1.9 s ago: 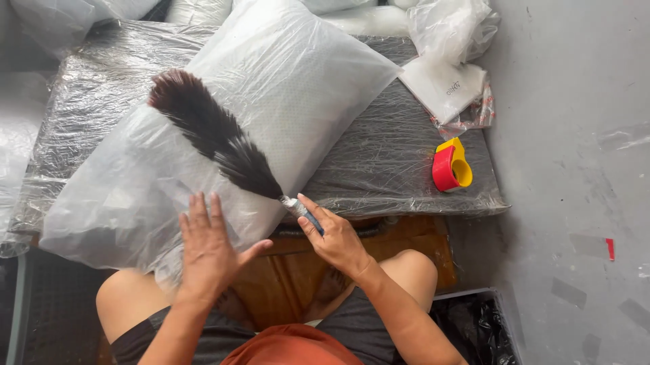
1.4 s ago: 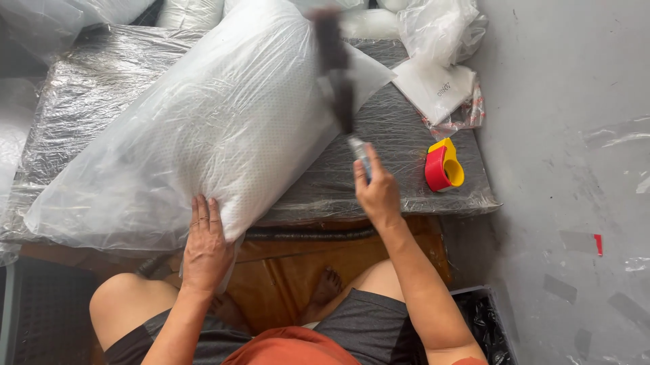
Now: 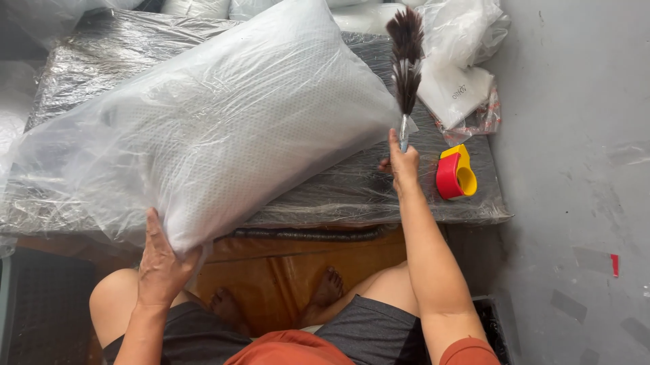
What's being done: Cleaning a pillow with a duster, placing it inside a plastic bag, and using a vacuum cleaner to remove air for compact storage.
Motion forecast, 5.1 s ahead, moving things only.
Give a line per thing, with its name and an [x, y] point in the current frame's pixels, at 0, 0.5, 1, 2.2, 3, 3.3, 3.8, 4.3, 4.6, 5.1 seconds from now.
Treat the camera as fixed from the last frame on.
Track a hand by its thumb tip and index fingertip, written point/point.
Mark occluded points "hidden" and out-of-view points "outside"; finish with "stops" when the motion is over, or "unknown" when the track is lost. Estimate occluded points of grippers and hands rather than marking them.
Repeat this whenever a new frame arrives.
white pillow in clear plastic bag: [234, 127] [245, 126] [256, 152] [230, 136] [222, 143] [226, 150] [224, 147] [228, 136] [226, 133] [219, 122]
dark feather duster: [406, 81] [435, 97] [514, 20] [385, 100] [156, 259] [185, 245] [250, 335] [301, 181] [343, 104] [327, 11]
left hand: [200, 247]/[147, 213] [184, 239]/[174, 225] [87, 194]/[98, 183] [109, 147]/[121, 158] [59, 215]/[80, 210] [43, 208]/[45, 209] [251, 227]/[203, 172] [194, 202]/[166, 164] [191, 206]/[166, 169] [200, 209]/[172, 180]
right hand: [392, 131]/[390, 145] [376, 139]/[384, 141] [445, 61]/[461, 67] [382, 158]/[377, 173] [287, 279]/[272, 252] [290, 289]/[277, 263] [341, 336]/[332, 326] [338, 266]/[340, 245] [380, 174]/[387, 161] [377, 45]/[386, 38]

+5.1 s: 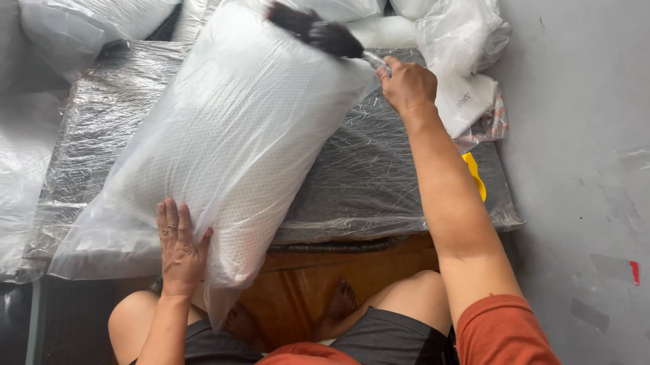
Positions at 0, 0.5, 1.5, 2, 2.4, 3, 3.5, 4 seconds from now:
white pillow in clear plastic bag: [229, 147] [223, 159] [225, 172] [239, 161] [252, 170] [296, 161] [284, 178] [297, 174]
dark feather duster: [330, 39] [265, 27] [433, 148] [427, 151] stops
left hand: [211, 231]/[184, 204] [213, 231]/[186, 204] [213, 251]/[182, 213] [126, 179]/[90, 178] [167, 195]/[153, 207] [232, 211]/[216, 209] [207, 266]/[203, 271] [257, 309]/[254, 308]
right hand: [380, 68]/[389, 61] [322, 59]/[332, 49] [440, 208]/[452, 193] [275, 271]/[293, 242] [296, 245]/[303, 224] [380, 225]/[384, 217] [395, 251]/[387, 255] [357, 295]/[364, 277]

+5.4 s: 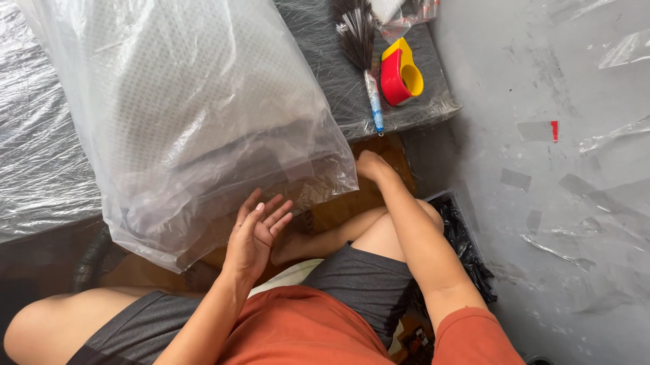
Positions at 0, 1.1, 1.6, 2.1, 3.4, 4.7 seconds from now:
white pillow in clear plastic bag: [193, 106] [180, 101] [195, 89] [173, 95] [178, 88] [180, 88]
black vacuum hose with grey nozzle: [93, 259] [284, 189] [311, 223] [307, 199] [291, 172] [300, 187]
left hand: [259, 207]/[259, 191] [238, 180]/[249, 189] [262, 175]/[265, 172] [289, 194]/[280, 188] [286, 171]/[277, 150] [280, 151]/[275, 147]
right hand: [346, 164]/[360, 168] [322, 218]/[328, 198] [322, 244]/[328, 227] [306, 187]/[309, 149] [303, 186]/[303, 129] [309, 174]/[305, 123]

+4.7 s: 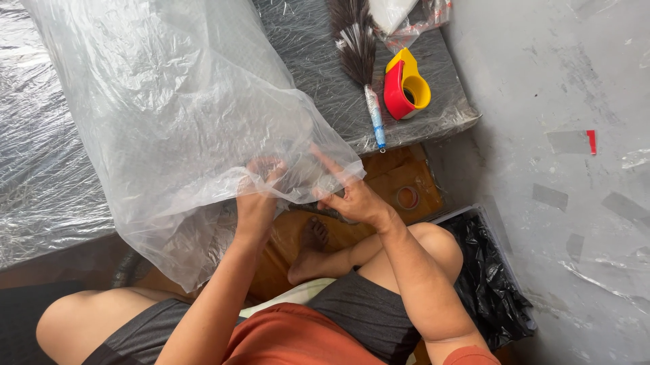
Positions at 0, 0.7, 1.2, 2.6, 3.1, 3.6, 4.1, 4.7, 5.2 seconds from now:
white pillow in clear plastic bag: [188, 117] [187, 117] [188, 119] [185, 121] [183, 125] [183, 126] [184, 130] [182, 135] [190, 135]
black vacuum hose with grey nozzle: [310, 203] [307, 199] [307, 196] [311, 184] [312, 182] [315, 187] [313, 185] [313, 186] [318, 209]
left hand: [284, 171]/[281, 166] [284, 174]/[279, 167] [284, 172]/[279, 165] [288, 174]/[288, 167] [289, 178]/[287, 174] [281, 175]/[276, 161] [287, 175]/[274, 163] [297, 185]/[282, 171] [303, 184]/[296, 179]
right hand: [311, 194]/[308, 143] [309, 191]/[310, 156] [310, 189]/[312, 154] [304, 185]/[311, 155] [303, 183]/[311, 152] [305, 181]/[313, 152] [304, 184]/[310, 146] [300, 183]/[315, 157] [302, 186]/[313, 155]

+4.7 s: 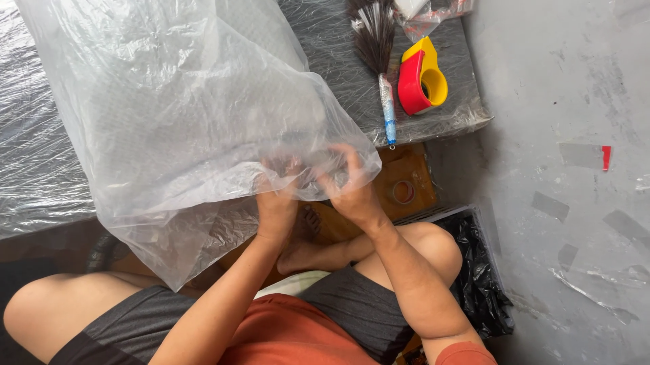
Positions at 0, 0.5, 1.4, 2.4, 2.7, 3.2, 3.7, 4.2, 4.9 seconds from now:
white pillow in clear plastic bag: [188, 112] [196, 111] [202, 106] [209, 104] [213, 108] [209, 110] [217, 103] [213, 109] [200, 111]
black vacuum hose with grey nozzle: [323, 177] [324, 202] [313, 187] [305, 221] [297, 229] [297, 228] [291, 231] stops
left hand: [305, 175]/[290, 158] [312, 175]/[304, 168] [296, 170]/[293, 164] [293, 175]/[289, 182] [287, 162]/[293, 169] [200, 197]/[188, 203] [207, 173]/[215, 183] [177, 180]/[153, 179] [223, 236]/[151, 229]
right hand: [309, 174]/[327, 148] [310, 176]/[324, 145] [317, 186]/[318, 152] [306, 173]/[316, 140] [298, 171]/[296, 171] [307, 171]/[319, 142] [310, 172]/[321, 145] [313, 173]/[326, 146] [309, 177]/[319, 145]

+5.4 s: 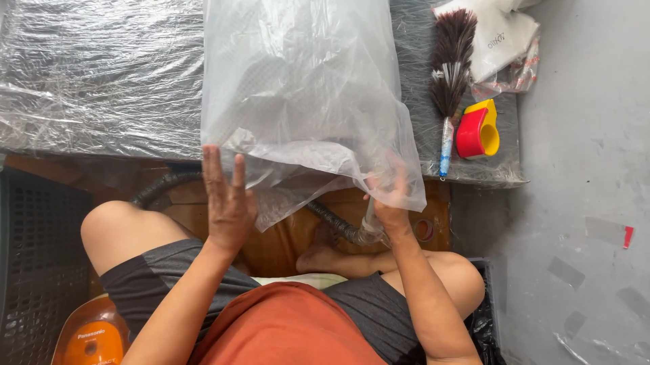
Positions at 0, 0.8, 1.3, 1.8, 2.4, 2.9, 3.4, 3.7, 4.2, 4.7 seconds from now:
left hand: [237, 184]/[240, 154] [249, 172]/[219, 173] [250, 193]/[252, 174] [251, 165]/[253, 164] [282, 182]/[281, 169] [284, 180]/[287, 174] [299, 182]/[301, 176] [304, 180]/[304, 173] [309, 181]/[305, 175] [319, 186]/[327, 191]
right hand: [368, 181]/[384, 152] [365, 175]/[382, 153] [367, 177]/[385, 150] [366, 173]/[385, 148] [350, 182]/[388, 146] [350, 174]/[387, 150] [338, 182]/[384, 150] [338, 180]/[382, 147] [342, 166]/[375, 141] [341, 163]/[371, 151]

